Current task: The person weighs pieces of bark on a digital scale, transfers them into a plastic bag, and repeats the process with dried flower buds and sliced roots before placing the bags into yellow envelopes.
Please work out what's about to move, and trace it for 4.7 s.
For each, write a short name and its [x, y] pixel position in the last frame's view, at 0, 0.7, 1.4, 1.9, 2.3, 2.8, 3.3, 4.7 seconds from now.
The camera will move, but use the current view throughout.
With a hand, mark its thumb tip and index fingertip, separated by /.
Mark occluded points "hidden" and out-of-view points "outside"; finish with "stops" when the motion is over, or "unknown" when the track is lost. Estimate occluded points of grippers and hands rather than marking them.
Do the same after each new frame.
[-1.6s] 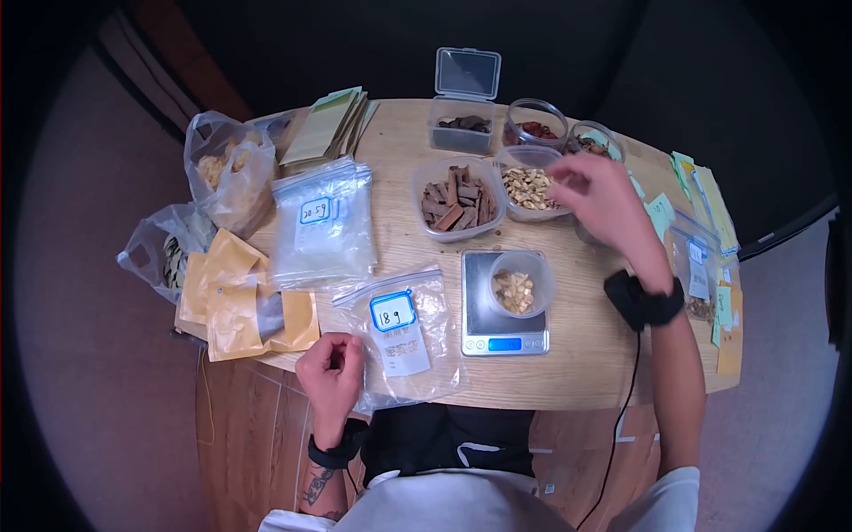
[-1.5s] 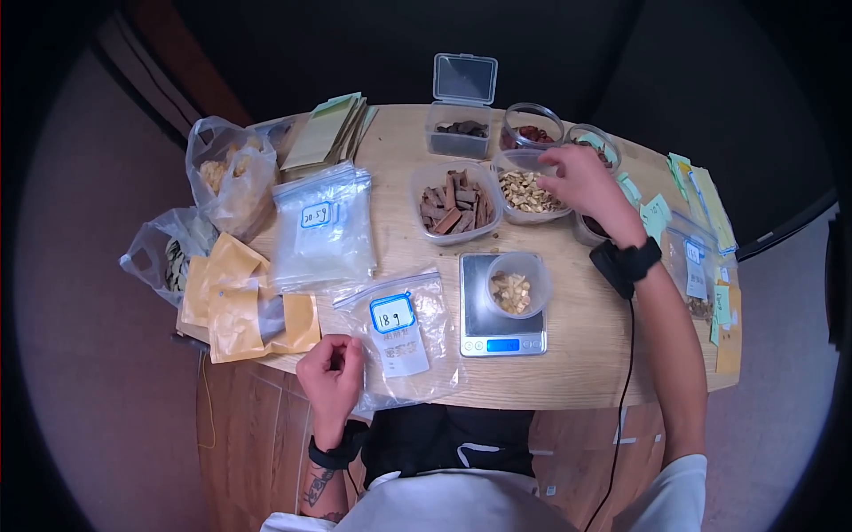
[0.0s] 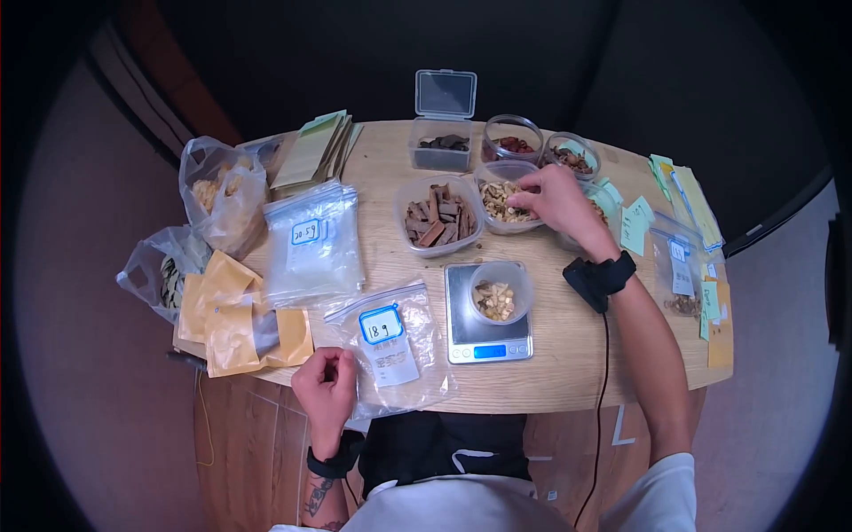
pinch of pale root slices: [511, 201] [523, 222] hidden hidden hidden hidden hidden hidden
pinch of pale root slices: hidden hidden hidden hidden [498, 205] [503, 184] [507, 198] hidden
right hand: [510, 200]/[518, 191] [521, 235]/[534, 230] [514, 239]/[514, 231] [501, 212]/[496, 193] [502, 207]/[496, 194] [510, 186]/[510, 178] [514, 207]/[509, 199] [506, 273]/[502, 265]

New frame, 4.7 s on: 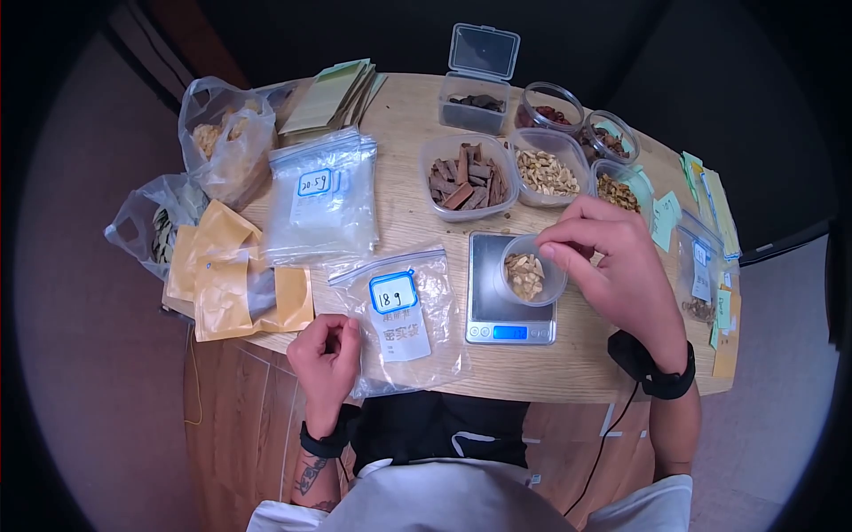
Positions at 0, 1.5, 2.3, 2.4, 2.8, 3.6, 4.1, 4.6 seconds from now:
right hand: [552, 250]/[547, 241] [550, 184]/[549, 169] [564, 170]/[559, 163] [577, 190]/[574, 182] [579, 238]/[573, 229] [546, 183]/[551, 174] [544, 175]/[541, 172] [546, 163]/[549, 162]

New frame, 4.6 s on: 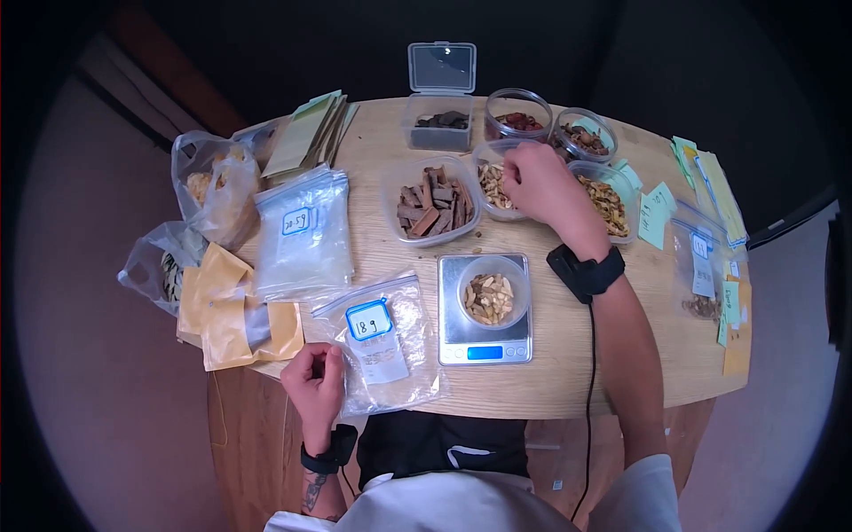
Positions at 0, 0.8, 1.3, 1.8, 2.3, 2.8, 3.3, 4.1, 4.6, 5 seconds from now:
right hand: [512, 175]/[515, 173] [521, 181]/[523, 171] [527, 192]/[526, 187] [529, 188]/[530, 189] [501, 290]/[508, 294] [493, 290]/[491, 294] [489, 289]/[491, 294] [552, 193]/[562, 188] [533, 183]/[552, 177] [525, 184]/[539, 177]

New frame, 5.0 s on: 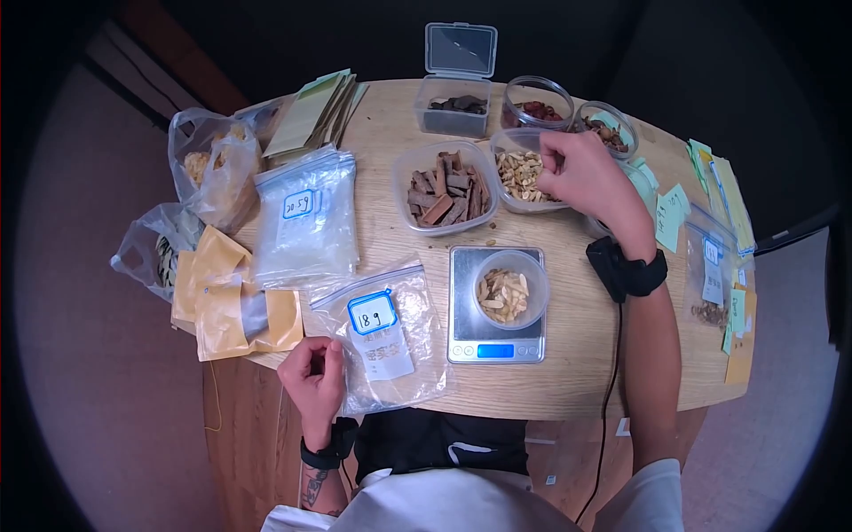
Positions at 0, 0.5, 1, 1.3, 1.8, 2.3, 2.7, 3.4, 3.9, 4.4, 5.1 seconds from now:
right hand: [546, 176]/[562, 170] [550, 193]/[550, 194] [518, 278]/[516, 284] [507, 281]/[509, 291] [594, 219]/[596, 219] [590, 205]/[596, 199] [577, 207]/[580, 198] [539, 241]/[529, 233] [535, 261]/[536, 257] [568, 154]/[564, 147] [537, 183]/[537, 181]

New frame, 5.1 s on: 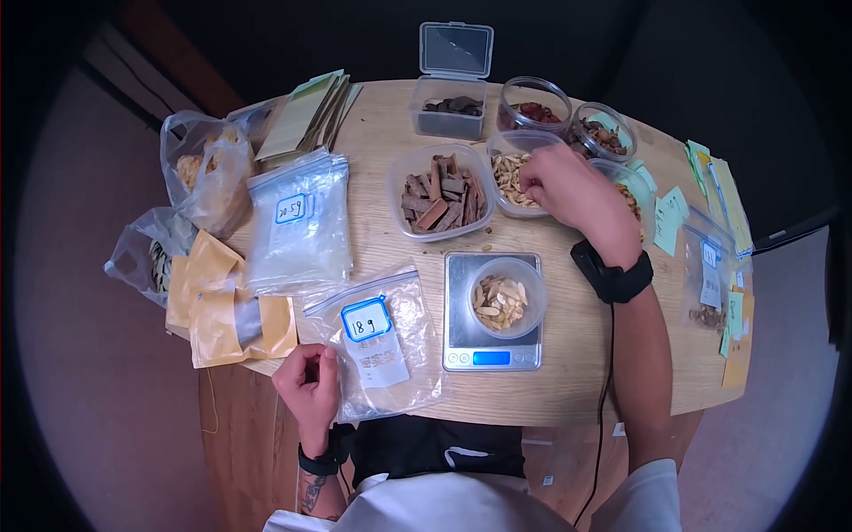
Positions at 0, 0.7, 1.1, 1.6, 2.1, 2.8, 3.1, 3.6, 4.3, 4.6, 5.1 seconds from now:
pinch of pale root slices: [526, 194] [520, 236] hidden hidden hidden hidden hidden hidden hidden hidden hidden
pale root slice: hidden hidden hidden hidden hidden hidden [495, 308] [560, 241] [546, 250] [541, 254] [564, 223]
right hand: [534, 187]/[534, 185] [542, 235]/[538, 229] [531, 265]/[521, 254] [530, 272]/[538, 277] [531, 286]/[523, 279] [496, 299]/[499, 300] [507, 290]/[510, 290] [569, 248]/[576, 239] [555, 237]/[554, 237] [555, 247]/[553, 242] [563, 232]/[561, 228]

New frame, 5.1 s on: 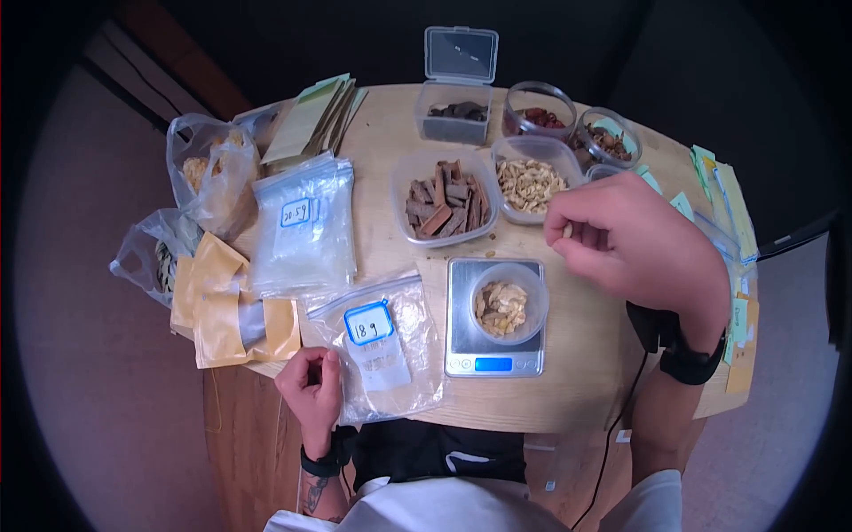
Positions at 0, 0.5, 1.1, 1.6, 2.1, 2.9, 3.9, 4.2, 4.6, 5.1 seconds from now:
right hand: [566, 240]/[565, 236] [558, 173]/[554, 167] [539, 187]/[526, 179] [536, 191]/[534, 188] [544, 178]/[544, 174] [544, 184]/[541, 189] [548, 164]/[543, 157] [544, 191]/[533, 183] [542, 193]/[543, 189] [544, 186]/[548, 187]

